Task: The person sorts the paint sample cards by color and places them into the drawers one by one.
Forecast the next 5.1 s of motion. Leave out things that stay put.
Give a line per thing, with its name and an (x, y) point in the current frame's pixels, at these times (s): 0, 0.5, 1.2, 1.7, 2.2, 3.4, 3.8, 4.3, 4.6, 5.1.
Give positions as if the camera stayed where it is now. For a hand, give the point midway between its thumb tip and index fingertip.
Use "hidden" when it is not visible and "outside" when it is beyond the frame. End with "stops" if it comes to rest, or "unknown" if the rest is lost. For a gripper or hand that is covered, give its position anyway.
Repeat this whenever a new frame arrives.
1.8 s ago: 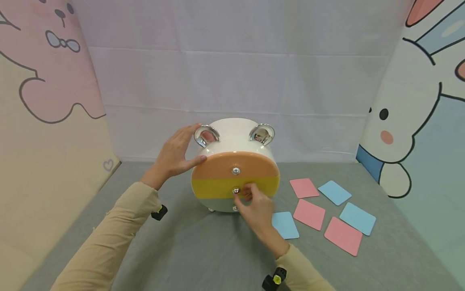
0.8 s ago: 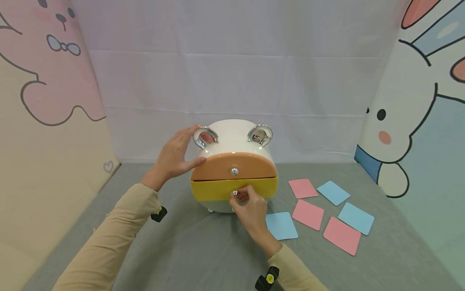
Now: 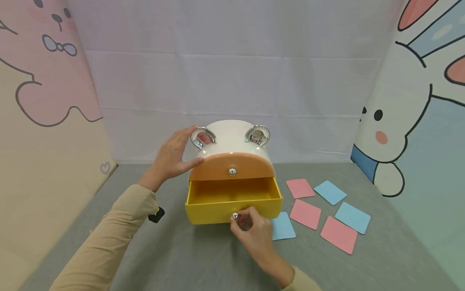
blue paint sample card: (282, 226) (282, 226) (282, 226) (282, 226) (282, 226) (283, 230) (290, 219) (298, 200) (300, 187) (286, 185)
right hand: (234, 219) (233, 230) (232, 232) (243, 234) (291, 219) (283, 226) (290, 218) (304, 200) (308, 190) (294, 187)

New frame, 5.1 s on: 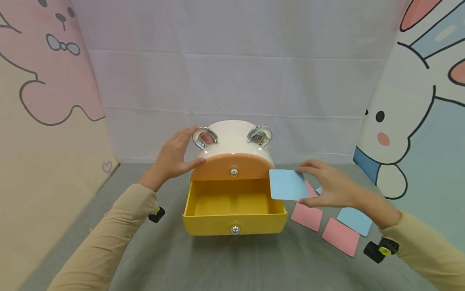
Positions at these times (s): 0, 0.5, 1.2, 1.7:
blue paint sample card: (288, 185) (269, 190) (243, 196) (238, 207)
right hand: (296, 187) (276, 191) (251, 197) (249, 197)

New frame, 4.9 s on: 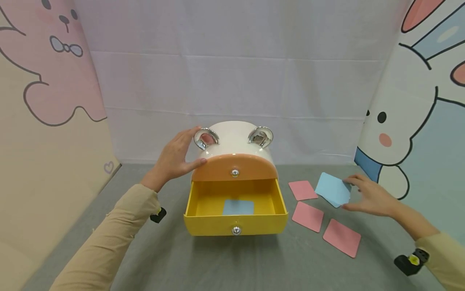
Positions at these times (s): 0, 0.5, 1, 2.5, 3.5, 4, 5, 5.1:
blue paint sample card: (333, 189) (300, 186) (267, 190) (254, 206) stops
right hand: (342, 195) (308, 192) (276, 193) (273, 188) (336, 197) (341, 200) (337, 196) (336, 193)

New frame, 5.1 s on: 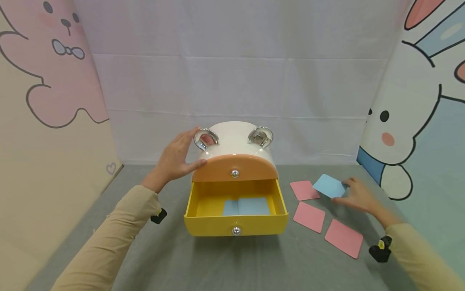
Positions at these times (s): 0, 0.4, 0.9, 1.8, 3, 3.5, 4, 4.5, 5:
yellow drawer: (236, 213) (236, 213) (236, 213) (236, 213) (236, 213) (236, 213) (236, 213) (236, 211) (236, 203)
blue paint sample card: (329, 187) (323, 167) (299, 160) (249, 194) (246, 203) stops
right hand: (337, 192) (333, 173) (312, 166) (260, 196) (258, 202) (244, 236) (235, 234) (235, 230) (235, 215)

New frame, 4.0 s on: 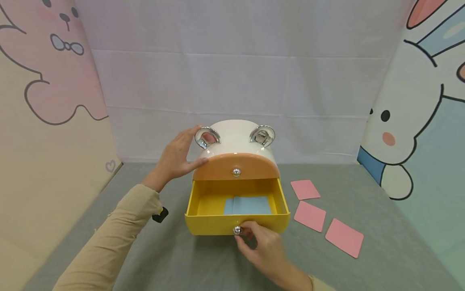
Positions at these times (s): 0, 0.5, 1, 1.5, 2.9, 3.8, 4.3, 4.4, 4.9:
yellow drawer: (238, 212) (237, 210) (237, 202) (237, 195) (236, 189) stops
right hand: (236, 233) (237, 229) (237, 215) (237, 204) (240, 200) (236, 209) (236, 209) (236, 210) (235, 222)

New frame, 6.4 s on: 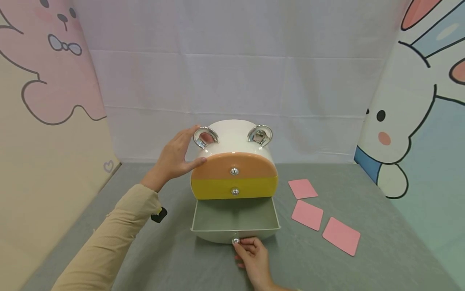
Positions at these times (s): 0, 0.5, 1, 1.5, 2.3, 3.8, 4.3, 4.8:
pink paint sample card: (341, 236) (341, 236) (341, 236) (341, 236) (342, 235) (286, 200) (259, 204) (252, 208)
right hand: (236, 244) (246, 242) (290, 224) (335, 222) (345, 241) (291, 204) (264, 204) (256, 209)

